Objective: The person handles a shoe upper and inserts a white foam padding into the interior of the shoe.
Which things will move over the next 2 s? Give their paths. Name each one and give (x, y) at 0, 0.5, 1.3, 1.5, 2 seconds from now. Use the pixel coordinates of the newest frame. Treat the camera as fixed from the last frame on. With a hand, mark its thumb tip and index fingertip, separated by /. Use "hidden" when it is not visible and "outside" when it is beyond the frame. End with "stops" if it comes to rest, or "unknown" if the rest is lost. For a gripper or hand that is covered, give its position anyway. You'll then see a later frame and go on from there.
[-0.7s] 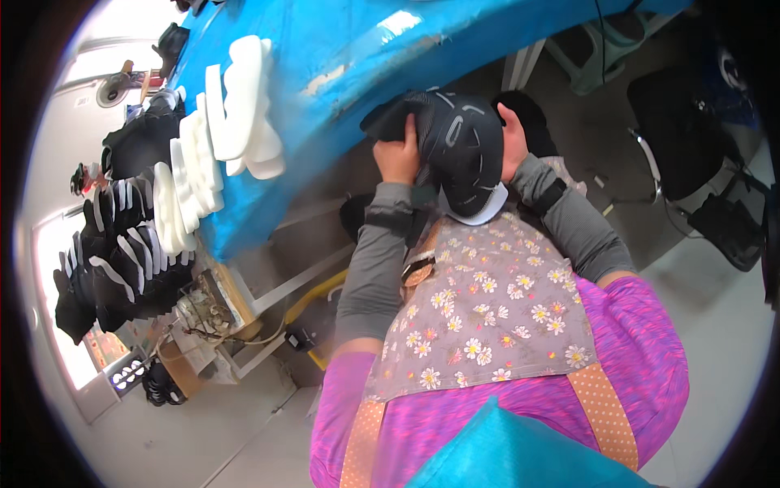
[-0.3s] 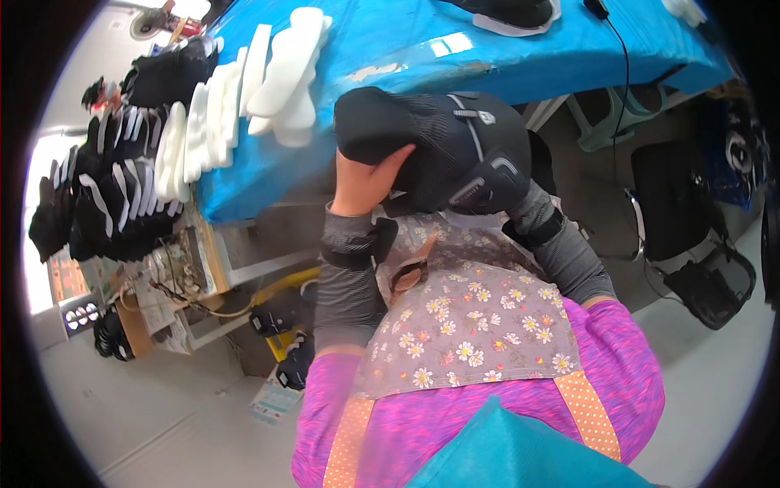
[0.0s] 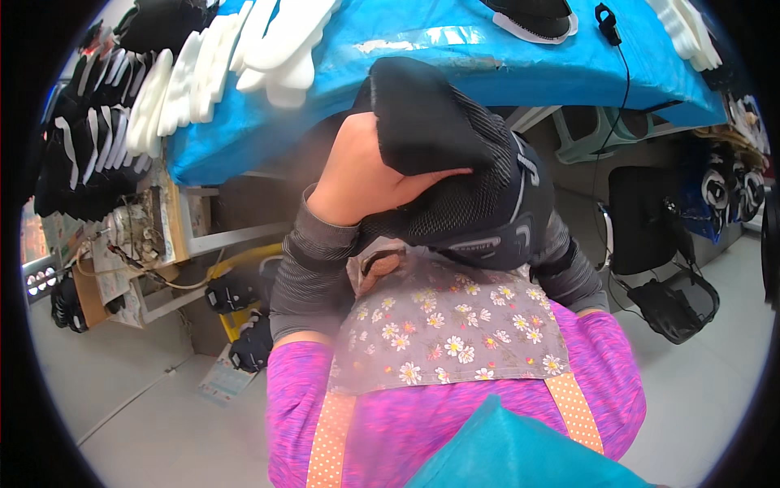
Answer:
black shoe upper with gray trim: (457, 168) (492, 190) (517, 213) (517, 204) (529, 204)
left hand: (459, 167)/(456, 141) (468, 179)/(472, 157) (487, 205)/(491, 184) (484, 192)/(485, 167) (448, 164)/(451, 154)
right hand: (463, 176)/(457, 129) (460, 205)/(454, 158) (466, 213)/(460, 173) (464, 206)/(457, 168) (436, 165)/(420, 124)

